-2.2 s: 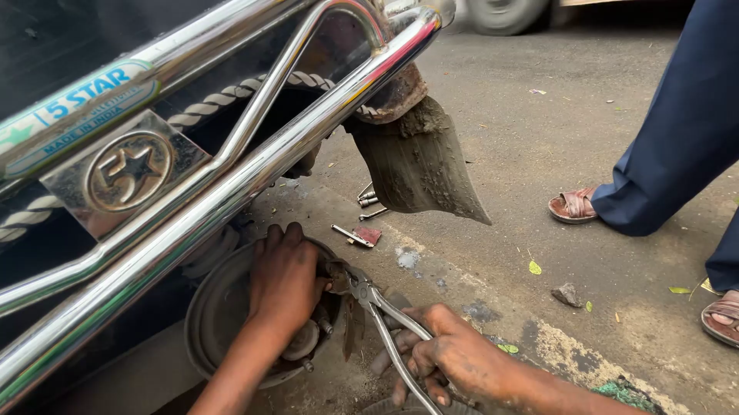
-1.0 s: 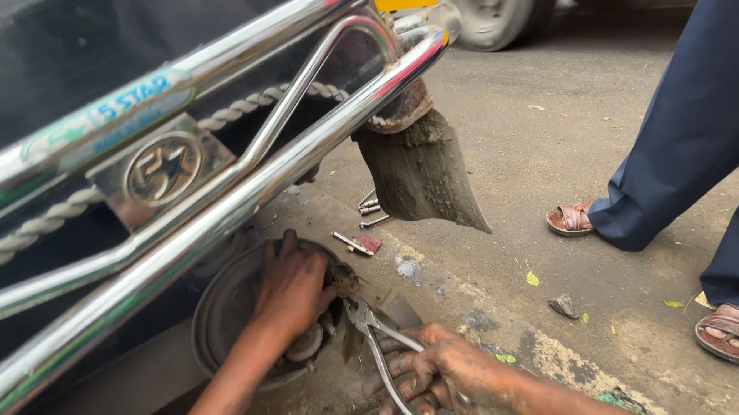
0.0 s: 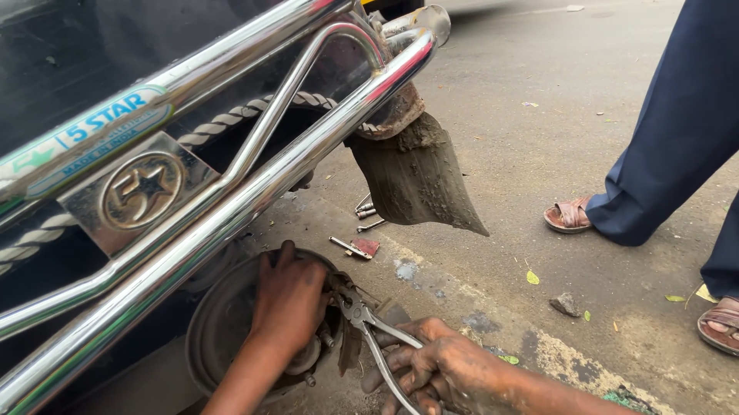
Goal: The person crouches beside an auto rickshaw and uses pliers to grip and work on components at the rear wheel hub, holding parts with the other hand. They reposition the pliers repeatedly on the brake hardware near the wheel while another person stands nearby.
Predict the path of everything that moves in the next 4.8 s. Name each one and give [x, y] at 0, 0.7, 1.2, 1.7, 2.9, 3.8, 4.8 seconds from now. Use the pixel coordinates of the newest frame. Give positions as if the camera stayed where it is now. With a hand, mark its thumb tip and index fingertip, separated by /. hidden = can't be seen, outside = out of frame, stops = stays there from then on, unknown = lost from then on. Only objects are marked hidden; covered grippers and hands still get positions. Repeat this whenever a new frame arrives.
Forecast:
silver metal pliers: [372, 332] [392, 306] [534, 213] [427, 286] [307, 343] [355, 331] [354, 339]
left hand: [322, 301]/[320, 281] [323, 295]/[313, 279] [319, 297]/[319, 282] [318, 301]/[311, 285] [269, 319]/[267, 298] [321, 295]/[312, 278] [318, 307]/[316, 279]
right hand: [423, 373]/[397, 336] [436, 343]/[414, 309] [493, 260]/[522, 197] [411, 375]/[389, 351] [441, 369]/[387, 350] [407, 388]/[364, 367] [405, 383]/[359, 371]

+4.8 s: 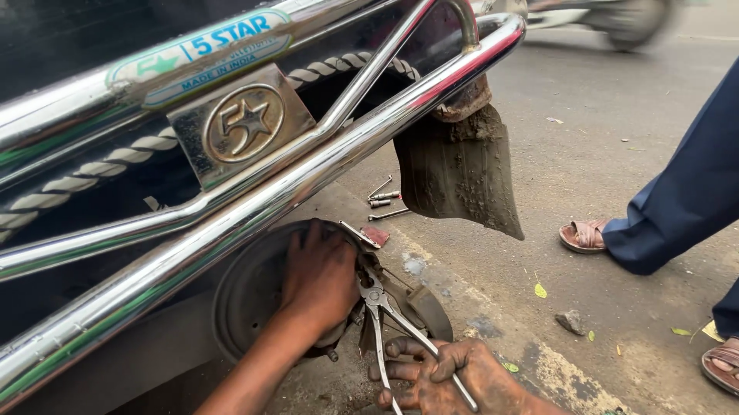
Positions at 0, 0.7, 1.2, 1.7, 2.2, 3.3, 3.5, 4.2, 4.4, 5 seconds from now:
left hand: [348, 282]/[349, 254] [355, 275]/[343, 250] [343, 270]/[343, 253] [342, 272]/[339, 256] [341, 270]/[339, 254] [336, 273]/[339, 262] [339, 273]/[339, 262] [334, 270]/[338, 257] [337, 273]/[336, 264] [335, 270]/[338, 258]
right hand: [436, 370]/[383, 351] [460, 374]/[381, 351] [467, 372]/[378, 350] [455, 373]/[375, 352] [451, 364]/[372, 350] [416, 394]/[381, 358] [423, 387]/[367, 355] [449, 374]/[365, 356] [448, 374]/[367, 353] [453, 376]/[367, 356]

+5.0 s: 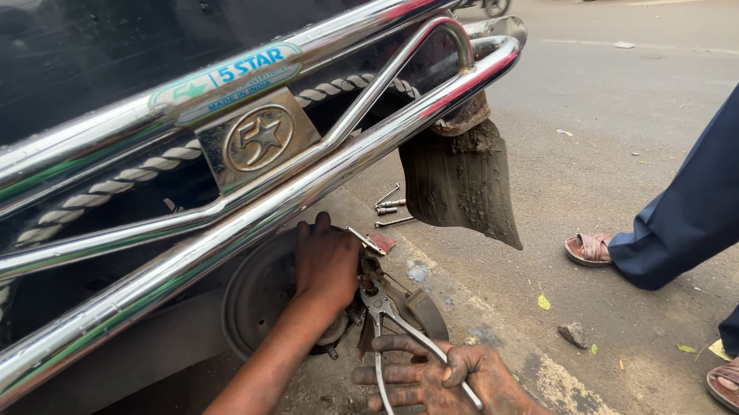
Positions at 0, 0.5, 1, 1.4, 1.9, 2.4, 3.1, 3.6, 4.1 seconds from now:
left hand: [344, 267]/[347, 256] [355, 275]/[349, 258] [349, 274]/[349, 256] [345, 266]/[347, 259] [344, 267]/[347, 258] [340, 271]/[344, 263] [351, 275]/[347, 261] [347, 282]/[345, 263] [352, 283]/[346, 261]
right hand: [455, 366]/[373, 348] [452, 371]/[380, 348] [457, 368]/[380, 347] [462, 372]/[385, 352] [461, 363]/[388, 344] [449, 354]/[371, 338] [440, 353]/[366, 330] [434, 353]/[361, 329] [440, 342]/[371, 324]

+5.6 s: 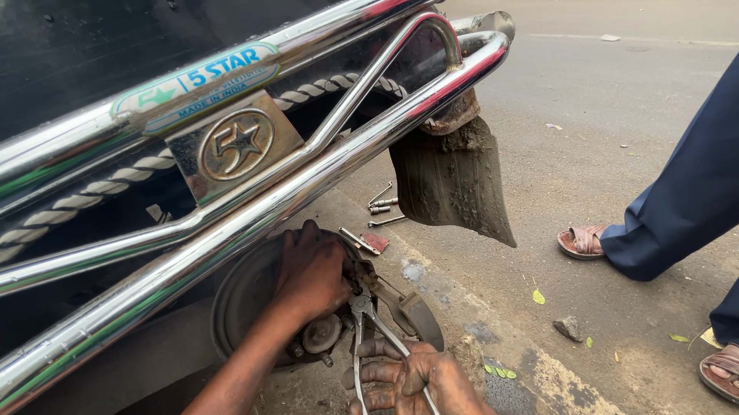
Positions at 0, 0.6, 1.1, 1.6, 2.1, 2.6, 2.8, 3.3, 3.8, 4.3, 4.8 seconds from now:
silver metal pliers: [369, 326] [378, 322] [406, 320] [396, 317] [379, 317] [379, 320] [381, 317] [379, 317] [386, 322] [383, 327] [402, 322]
left hand: [338, 290]/[333, 274] [339, 288]/[336, 272] [345, 277]/[339, 255] [340, 270]/[339, 257] [342, 281]/[340, 262] [339, 279]/[340, 260] [337, 282]/[342, 254] [340, 280]/[340, 260] [345, 283]/[343, 266] [349, 281]/[342, 259] [347, 280]/[342, 253]
right hand: [408, 372]/[364, 352] [428, 357]/[373, 344] [457, 339]/[413, 330] [460, 348]/[392, 340] [445, 357]/[375, 340] [448, 359]/[372, 343] [445, 358]/[370, 344] [433, 352]/[366, 339] [457, 357]/[385, 338] [435, 368]/[377, 343] [457, 349]/[404, 339]

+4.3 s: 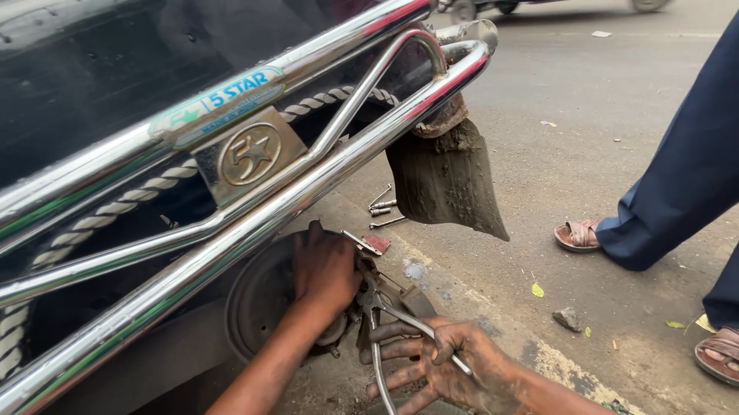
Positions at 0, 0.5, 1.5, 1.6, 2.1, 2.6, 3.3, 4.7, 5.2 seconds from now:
silver metal pliers: [386, 319] [403, 314] [406, 312] [406, 310] [409, 316] [410, 314] [398, 305] [377, 308] [372, 316]
left hand: [352, 279]/[345, 258] [350, 278]/[344, 252] [346, 272]/[343, 255] [348, 271]/[345, 251] [345, 278]/[344, 256] [354, 277]/[346, 249] [343, 276]/[347, 252] [344, 290]/[341, 263] [339, 291]/[341, 265]
right hand: [435, 355]/[380, 335] [455, 336]/[406, 330] [447, 325]/[416, 326] [449, 330]/[409, 330] [453, 340]/[412, 336] [450, 340]/[411, 335] [462, 332]/[394, 326] [430, 342]/[367, 330] [413, 350]/[350, 319]

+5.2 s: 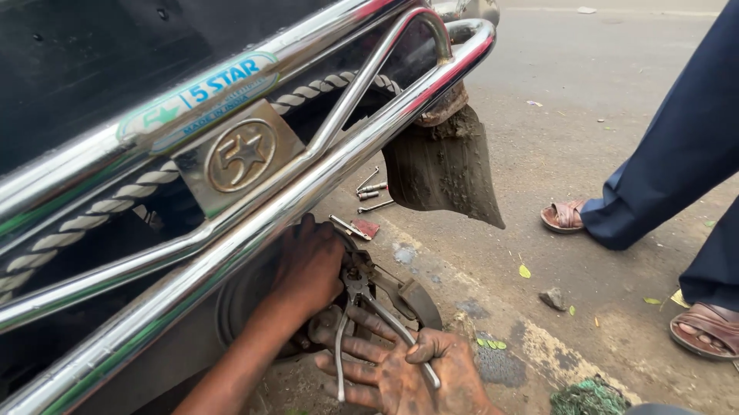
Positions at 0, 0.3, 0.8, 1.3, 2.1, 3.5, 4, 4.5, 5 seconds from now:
left hand: [331, 283]/[331, 256] [329, 288]/[328, 267] [339, 274]/[334, 255] [330, 280]/[331, 261] [330, 275]/[334, 259] [331, 282]/[332, 257] [332, 279]/[330, 257] [333, 278]/[331, 259] [340, 268]/[330, 252]
right hand: [411, 346]/[344, 315] [384, 357]/[334, 319] [426, 363]/[362, 339] [441, 348]/[359, 333] [437, 335]/[356, 319] [425, 340]/[350, 321] unknown

